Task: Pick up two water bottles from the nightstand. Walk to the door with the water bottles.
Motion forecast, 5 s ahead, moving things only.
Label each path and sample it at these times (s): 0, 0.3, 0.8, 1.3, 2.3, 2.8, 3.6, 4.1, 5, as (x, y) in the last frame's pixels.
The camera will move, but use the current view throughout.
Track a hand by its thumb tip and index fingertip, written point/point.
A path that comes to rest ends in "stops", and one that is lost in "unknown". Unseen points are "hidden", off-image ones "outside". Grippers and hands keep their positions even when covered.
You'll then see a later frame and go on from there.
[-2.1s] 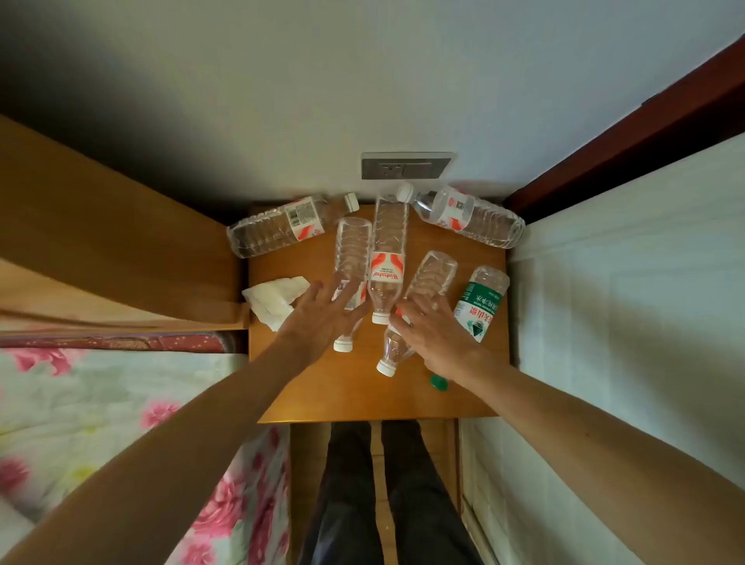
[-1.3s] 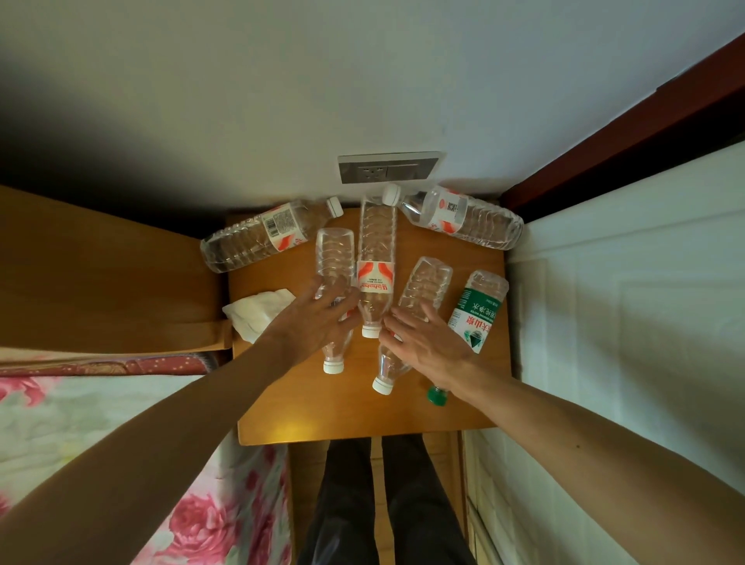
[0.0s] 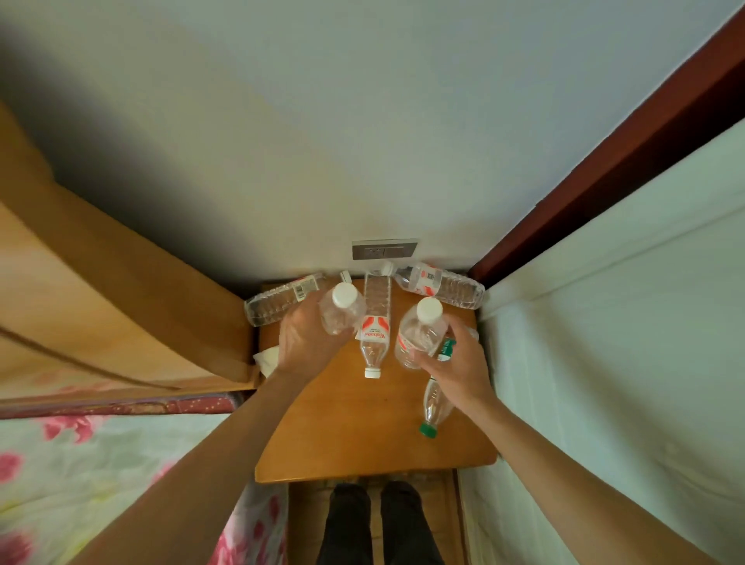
clear water bottle with red-and-white label: (339, 311) (357, 288) (359, 184) hidden hidden hidden hidden hidden hidden
clear water bottle with red-and-white label: (420, 334) (428, 306) (513, 211) hidden hidden hidden hidden hidden hidden
left hand: (354, 324)/(330, 296) (372, 301)/(341, 262) (397, 200)/(321, 100) unknown
right hand: (406, 349)/(427, 318) (417, 322)/(449, 277) (523, 235)/(555, 123) unknown

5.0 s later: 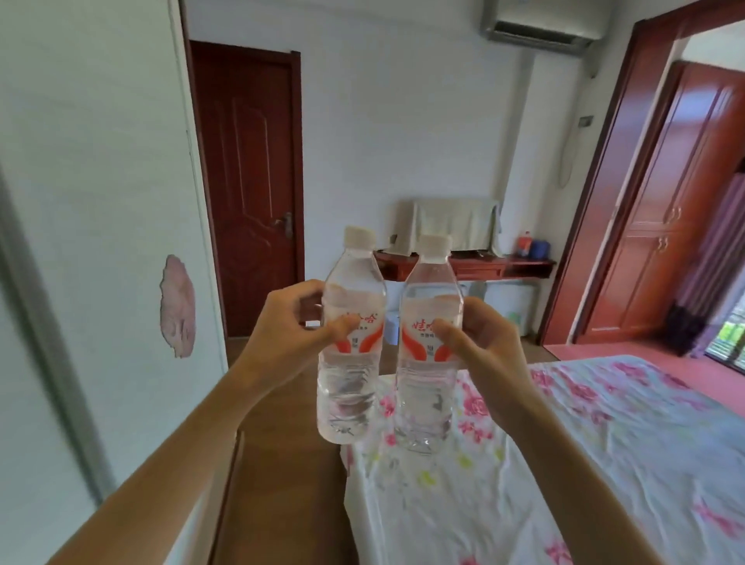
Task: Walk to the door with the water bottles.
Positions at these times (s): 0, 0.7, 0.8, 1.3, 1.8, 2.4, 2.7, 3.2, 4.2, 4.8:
clear water bottle with red-and-white label: (350, 338) (293, 273) (290, 272) (291, 238) (292, 226) (280, 215) (275, 210) (273, 204) (289, 199) (298, 192)
clear water bottle with red-and-white label: (428, 344) (344, 272) (340, 271) (327, 240) (323, 229) (303, 215) (298, 210) (295, 206) (307, 197) (314, 193)
left hand: (365, 315)/(355, 290) (300, 263)/(294, 245) (297, 262)/(291, 244) (293, 230)/(288, 217) (293, 218)/(288, 210) (282, 210)/(279, 203) (277, 206)/(274, 199) (274, 199)/(272, 194) (290, 195)/(288, 191) (298, 187)/(297, 188)
right hand: (435, 322)/(430, 305) (347, 256)/(350, 251) (341, 256)/(346, 249) (324, 228)/(330, 224) (325, 220)/(324, 217) (305, 207)/(305, 204) (297, 203)/(299, 201) (297, 201)/(295, 198) (307, 190)/(307, 191) (315, 188)/(314, 188)

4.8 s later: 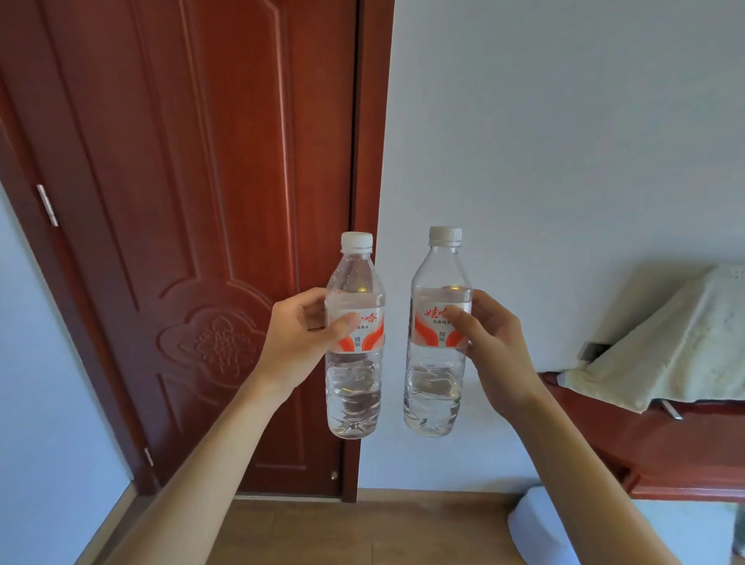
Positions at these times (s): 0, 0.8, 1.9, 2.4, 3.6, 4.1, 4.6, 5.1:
clear water bottle with red-and-white label: (354, 335) (265, 245) outside outside hidden hidden hidden outside
clear water bottle with red-and-white label: (439, 333) (323, 244) outside outside hidden hidden hidden outside
left hand: (356, 315)/(353, 297) (265, 238)/(257, 222) outside outside unknown
right hand: (448, 311)/(438, 299) (322, 227)/(317, 222) outside outside unknown

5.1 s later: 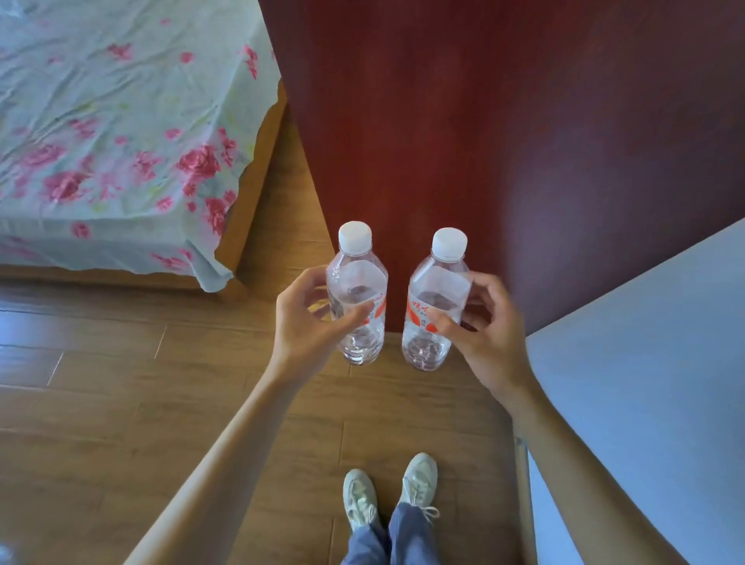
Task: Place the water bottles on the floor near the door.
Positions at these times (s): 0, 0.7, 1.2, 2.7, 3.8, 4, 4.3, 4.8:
clear water bottle with red-and-white label: (357, 297) (361, 362) (372, 359) (373, 354) stops
clear water bottle with red-and-white label: (435, 304) (408, 369) (413, 362) (398, 355) (393, 354) stops
left hand: (373, 303)/(347, 276) (373, 369)/(354, 350) (382, 363)/(364, 357) (383, 358)/(366, 357) (382, 357)/(364, 355) (382, 358)/(364, 353) (375, 370)/(357, 359) (357, 400)/(342, 385)
right hand: (426, 313)/(452, 279) (401, 377)/(421, 358) (407, 369)/(424, 357) (389, 358)/(406, 354) (382, 357)/(401, 355) (380, 359)/(400, 356) (383, 369)/(403, 357) (392, 402)/(400, 385)

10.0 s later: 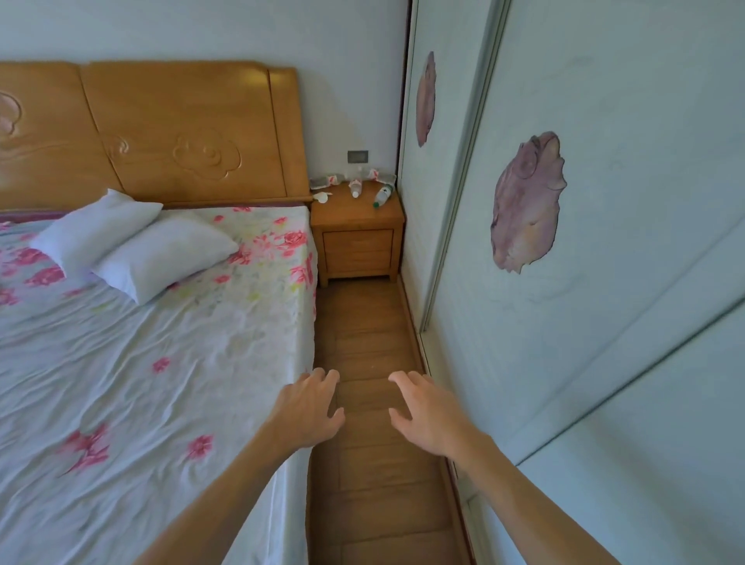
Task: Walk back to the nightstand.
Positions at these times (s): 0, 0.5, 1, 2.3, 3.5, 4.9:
left hand: (349, 398)/(340, 369) (359, 325)/(353, 298) (378, 246)/(370, 228) (350, 174)/(346, 169) (342, 147)/(338, 145) (332, 172)/(330, 172)
right hand: (386, 403)/(387, 370) (386, 328)/(388, 307) (398, 244)/(398, 231) (371, 176)/(373, 170) (360, 148)/(361, 146) (354, 182)/(360, 183)

